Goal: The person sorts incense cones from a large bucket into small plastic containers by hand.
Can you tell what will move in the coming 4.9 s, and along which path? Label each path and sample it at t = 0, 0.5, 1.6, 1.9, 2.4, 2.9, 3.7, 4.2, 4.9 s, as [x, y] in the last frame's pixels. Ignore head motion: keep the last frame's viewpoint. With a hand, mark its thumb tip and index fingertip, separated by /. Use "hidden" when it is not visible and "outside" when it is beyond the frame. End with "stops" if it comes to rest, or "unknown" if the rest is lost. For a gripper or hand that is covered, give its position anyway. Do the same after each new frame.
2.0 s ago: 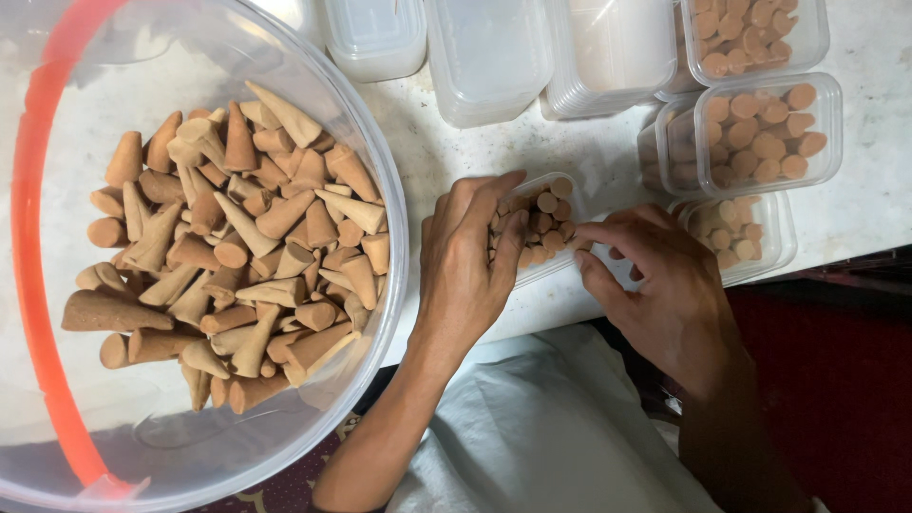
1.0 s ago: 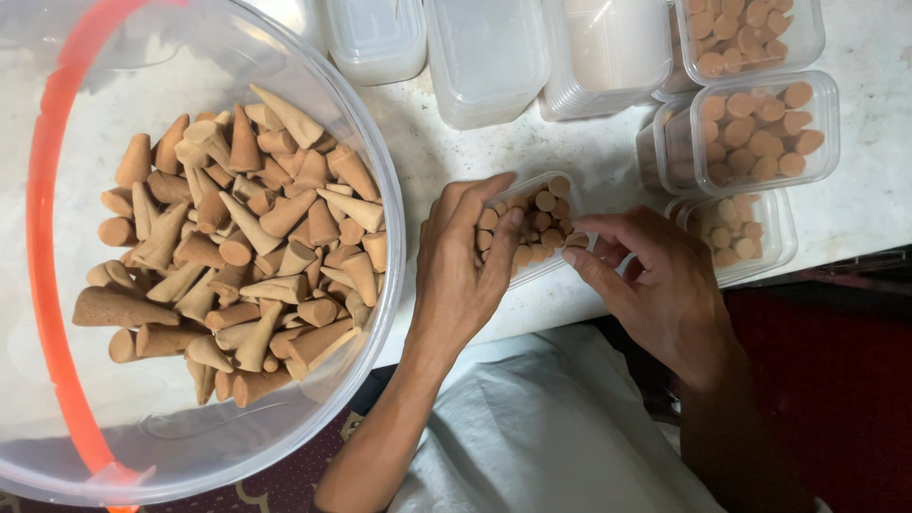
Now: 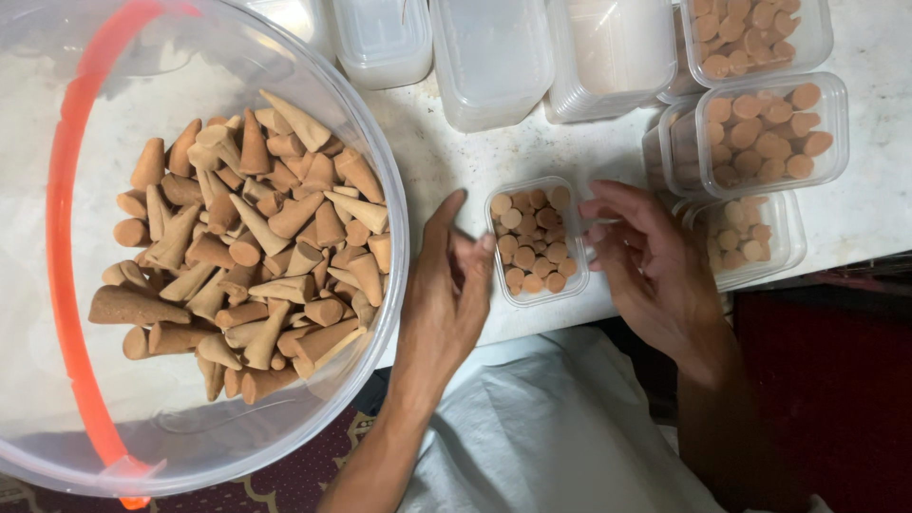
pale tan incense cone: hidden hidden hidden hidden hidden [223, 271] [625, 226] [617, 248] [585, 243]
left hand: [491, 245]/[466, 195] [486, 244]/[488, 242] [446, 469]/[476, 392] outside/[35, 248] outside/[28, 213] outside/[50, 230] [555, 254]/[569, 241] [516, 221]/[535, 192] [496, 225]/[513, 189]
right hand: [601, 236]/[592, 192] [606, 245]/[590, 209] [434, 187]/[394, 178] [152, 279]/[143, 267] [255, 229]/[268, 235] [230, 300]/[190, 298] [616, 247]/[604, 224] [622, 270]/[598, 228] [594, 266]/[597, 235]

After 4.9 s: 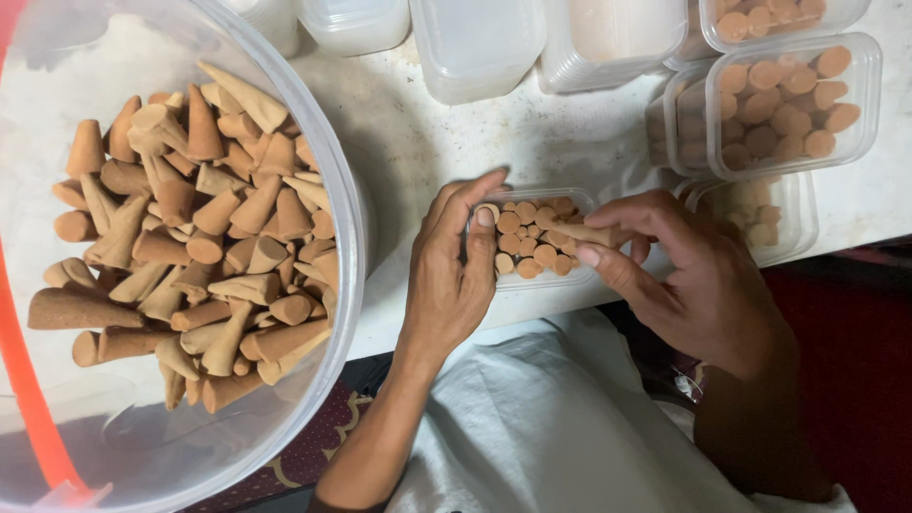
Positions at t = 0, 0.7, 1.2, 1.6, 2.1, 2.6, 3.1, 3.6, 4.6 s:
pale tan incense cone: [581, 232] [583, 240] [582, 246] [579, 248] [579, 247] [531, 277] [541, 256] [514, 261] [545, 256]
left hand: [483, 215]/[503, 173] [475, 235]/[494, 198] [548, 262]/[537, 246] [558, 260]/[548, 251] [507, 241]/[508, 189] [491, 253]/[492, 201] [484, 252]/[488, 205] [483, 254]/[483, 204] [458, 250]/[475, 196]
right hand: [590, 258]/[595, 223] [596, 244]/[606, 232] [591, 255]/[599, 241] [584, 253]/[581, 240] [585, 256]/[576, 241] [533, 281]/[526, 268] [551, 266]/[551, 250] [526, 267]/[513, 254] [552, 263]/[546, 248]

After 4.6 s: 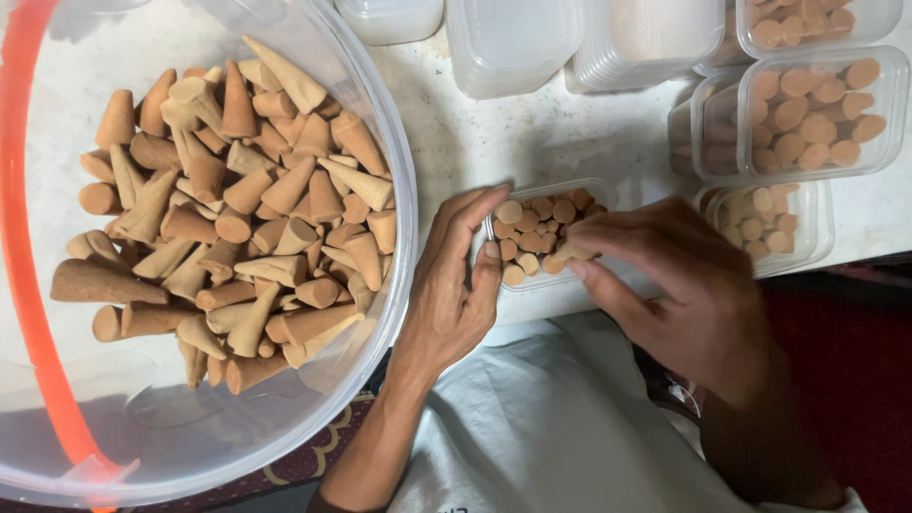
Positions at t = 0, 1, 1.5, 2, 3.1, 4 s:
small open plastic container of incense cones: [549, 234] [552, 236] [555, 234] [557, 230] [567, 227] hidden
pale tan incense cone: [573, 252] [573, 273] [567, 268] [592, 260] [597, 252] hidden
left hand: [485, 243]/[504, 190] [491, 243]/[507, 193] [497, 243]/[510, 194] [498, 244]/[510, 196] [514, 250]/[521, 197] [517, 481]/[585, 379]
right hand: [578, 260]/[574, 244] [577, 285]/[580, 259] [559, 283]/[578, 272] [601, 272]/[590, 254] [590, 263]/[603, 253] [622, 280]/[606, 263]

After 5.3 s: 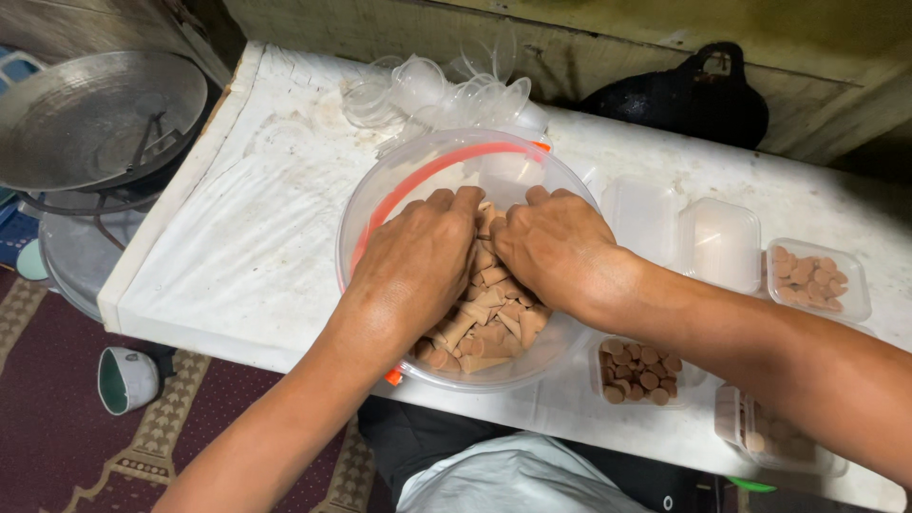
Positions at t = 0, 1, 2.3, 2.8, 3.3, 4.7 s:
small open plastic container of incense cones: [638, 372] hidden [661, 365] stops
left hand: [452, 242]/[468, 215] [707, 313]/[726, 271] [655, 343]/[665, 326] [656, 343]/[665, 326] [648, 333]/[652, 318] [646, 338]/[655, 323]
right hand: [526, 241]/[524, 246] [693, 334]/[690, 304] [705, 402]/[709, 377] [709, 400]/[700, 381] stops

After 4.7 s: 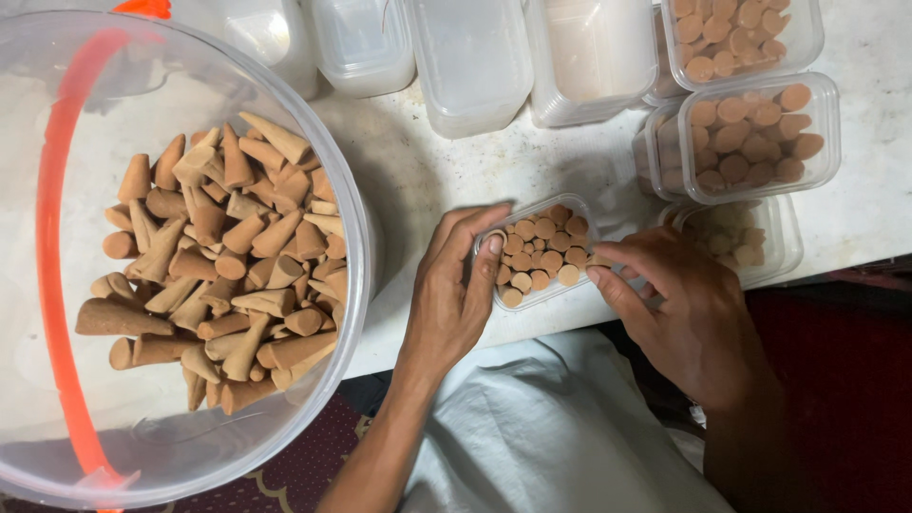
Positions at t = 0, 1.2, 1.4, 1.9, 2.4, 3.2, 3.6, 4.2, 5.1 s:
small open plastic container of incense cones: [539, 252] [545, 249] [545, 249] [545, 249] [545, 249] [545, 249] [545, 249] [510, 261] [503, 263]
left hand: [493, 241]/[508, 207] [623, 308]/[636, 271] [689, 343]/[667, 255] [694, 297]/[660, 206] [729, 213]/[669, 122] [703, 201]/[650, 113] [511, 217]/[508, 171] [475, 251]/[471, 223] [521, 255]/[498, 205]
right hand: [596, 275]/[594, 254] [783, 242]/[773, 237] [831, 233]/[845, 206] [778, 222]/[794, 196] [862, 153]/[842, 130] [897, 154]/[906, 122] [619, 268]/[618, 229] [567, 281]/[556, 249] [580, 260]/[571, 236]

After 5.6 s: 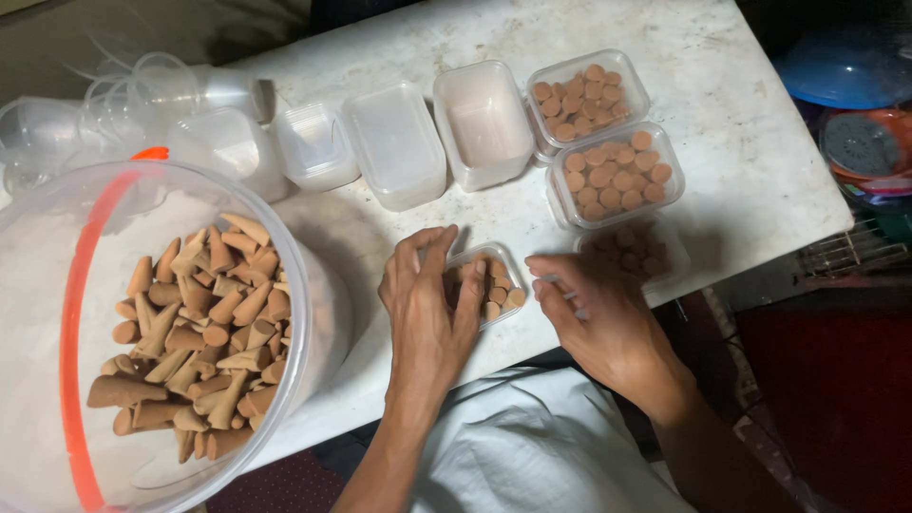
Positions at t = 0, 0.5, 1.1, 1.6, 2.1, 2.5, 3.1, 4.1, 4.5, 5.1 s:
small open plastic container of incense cones: [477, 288] [452, 295] stops
lidded plastic container of incense cones: [617, 175] [621, 173] [695, 150] [724, 135] [716, 138] [743, 125] stops
lidded plastic container of incense cones: [587, 98] [587, 98] [587, 98] [587, 98] [587, 98] [587, 98] [582, 103] [742, 170] [752, 221] [725, 216]
left hand: [479, 264]/[460, 231] [569, 188]/[552, 170] [664, 159]/[662, 163] [704, 148]/[682, 155] [703, 146]/[673, 155] [651, 149]/[657, 162] [576, 137]/[533, 122] [765, 204]/[699, 173] [781, 257]/[748, 251] [749, 244]/[729, 249]
right hand: [539, 279]/[529, 265] [700, 174]/[692, 151] [756, 155]/[754, 136] [781, 143]/[772, 124] [761, 145]/[763, 129] [799, 129]/[784, 118] [641, 83]/[626, 97] [809, 160]/[802, 188] [818, 208]/[810, 237] [767, 209]/[763, 224]

